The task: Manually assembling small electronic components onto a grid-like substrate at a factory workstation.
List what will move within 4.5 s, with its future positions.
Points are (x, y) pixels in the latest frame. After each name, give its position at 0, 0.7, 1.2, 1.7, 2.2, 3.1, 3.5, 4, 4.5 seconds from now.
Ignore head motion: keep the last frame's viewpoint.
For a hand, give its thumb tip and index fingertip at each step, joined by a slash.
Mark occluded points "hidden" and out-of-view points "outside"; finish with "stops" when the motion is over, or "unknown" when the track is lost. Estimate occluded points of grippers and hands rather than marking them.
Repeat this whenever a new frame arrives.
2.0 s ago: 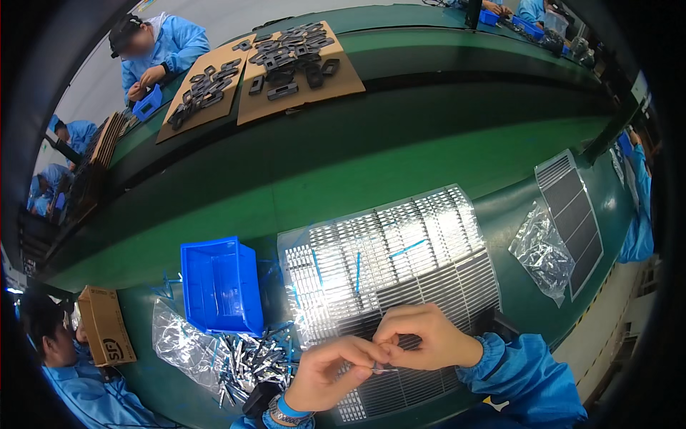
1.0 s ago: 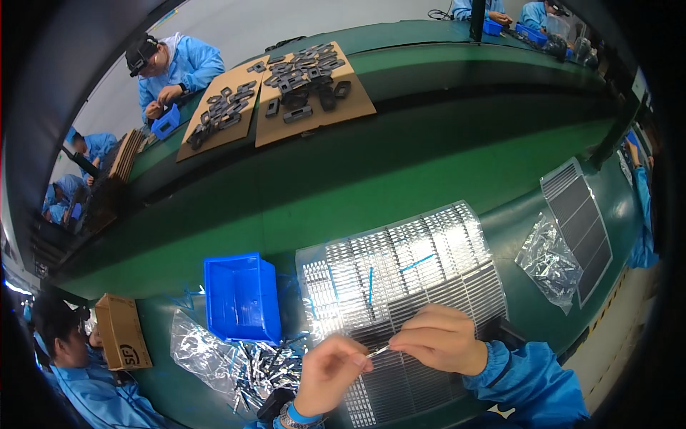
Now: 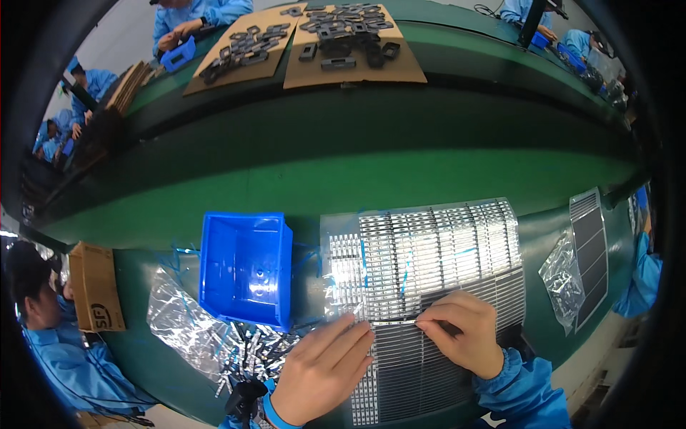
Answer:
left hand: (367, 360)/(369, 341) (372, 361)/(377, 340) (374, 360)/(379, 338) (371, 360)/(377, 339) (373, 355)/(382, 326) (382, 352)/(397, 323) (380, 349)/(397, 320) (378, 375)/(390, 355) (278, 356)/(275, 351)

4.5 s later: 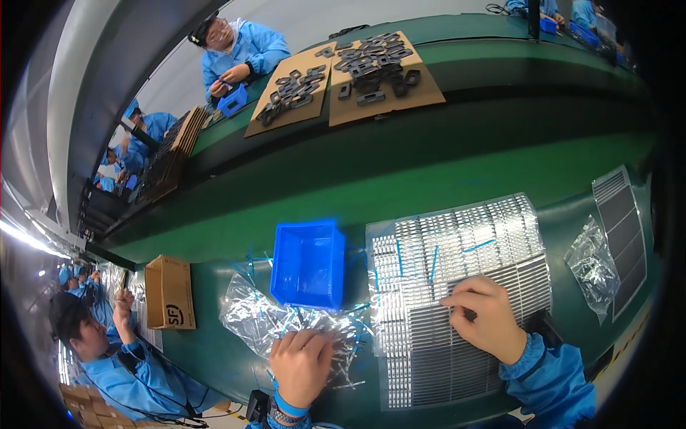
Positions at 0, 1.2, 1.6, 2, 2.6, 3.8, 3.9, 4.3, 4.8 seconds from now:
thin silver metal strip: hidden (303, 327) (437, 329) (438, 336) (426, 339) (437, 337) (439, 335) (439, 333) (449, 313)
left hand: (329, 342)/(327, 337) (308, 340)/(309, 337) (427, 336)/(432, 328) (435, 340)/(431, 332) (435, 342)/(433, 338) (427, 343)/(425, 347) (429, 341)/(427, 345) (421, 340)/(420, 342) (304, 311)/(308, 298)
right hand: (452, 314)/(444, 308) (453, 309)/(445, 305) (441, 333)/(442, 324) (439, 340)/(443, 329) (445, 340)/(441, 336) (445, 335)/(443, 324) unknown

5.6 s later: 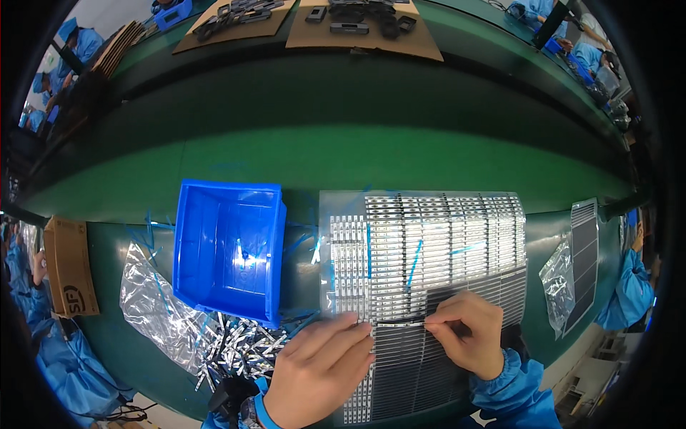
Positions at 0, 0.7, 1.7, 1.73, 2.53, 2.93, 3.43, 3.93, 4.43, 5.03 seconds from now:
thin silver metal strip: hidden hidden hidden hidden hidden hidden hidden (223, 364) (395, 345) (396, 345)
left hand: (367, 358)/(367, 342) (367, 356)/(370, 340) (368, 355)/(382, 326) (368, 355)/(382, 326) (380, 354)/(397, 323) (386, 351)/(404, 321) (253, 347)/(244, 345) (239, 344)/(234, 346) (379, 358)/(382, 349) (375, 358)/(363, 351)
right hand: (421, 328)/(425, 320) (416, 330)/(420, 322) (415, 324)/(417, 314) (415, 324)/(417, 314) (422, 315)/(427, 305) (419, 311)/(426, 300) (421, 309)/(425, 304) (418, 317)/(423, 309) (408, 347)/(417, 331) (412, 344)/(420, 336)

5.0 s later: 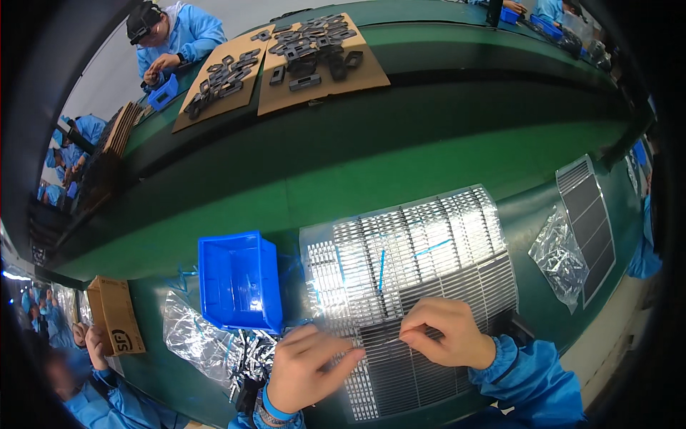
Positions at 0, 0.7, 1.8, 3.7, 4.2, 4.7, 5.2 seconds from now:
thin silver metal strip: (382, 342) (388, 358) (387, 349) (374, 354) (380, 342) (385, 331) (389, 319)
left hand: (365, 354)/(353, 349) (374, 365)/(370, 367) (380, 355)/(378, 351) (366, 367)/(365, 362) unknown

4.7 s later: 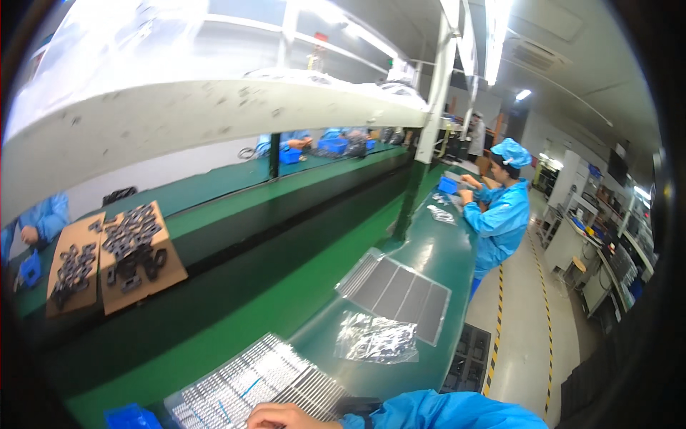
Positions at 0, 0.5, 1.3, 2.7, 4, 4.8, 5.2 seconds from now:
right hand: outside/(254, 428) outside outside outside outside outside outside

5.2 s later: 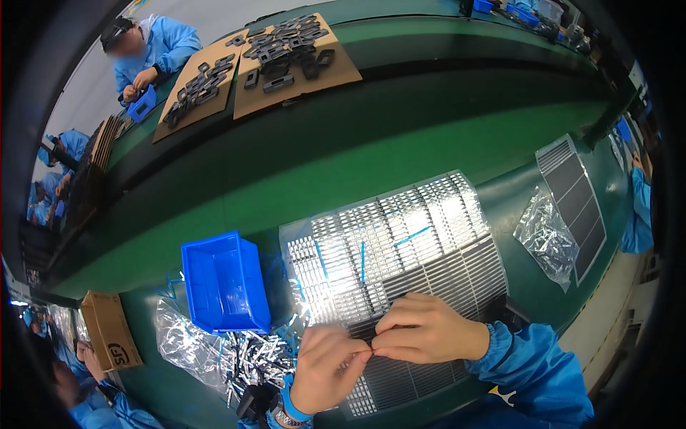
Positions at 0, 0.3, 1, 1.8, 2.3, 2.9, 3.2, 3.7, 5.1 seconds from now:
thin silver metal strip: (372, 349) (373, 351) (375, 350) (377, 356) (369, 346) (372, 345) (374, 321) (366, 323) (369, 346)
left hand: (369, 355)/(366, 349) (369, 354)/(365, 349) (370, 354)/(366, 350) (380, 374)/(377, 366) (354, 358)/(352, 356) (341, 358)/(336, 357) (234, 325)/(225, 308) (345, 354)/(347, 342) (352, 355)/(348, 351)
right hand: (381, 355)/(383, 346) (382, 354)/(380, 346) (383, 353)/(383, 344) (386, 356)/(384, 346) (383, 352)/(377, 339) (389, 340)/(390, 330) (393, 322)/(395, 313) (394, 325)/(393, 316) (388, 348)/(384, 336)

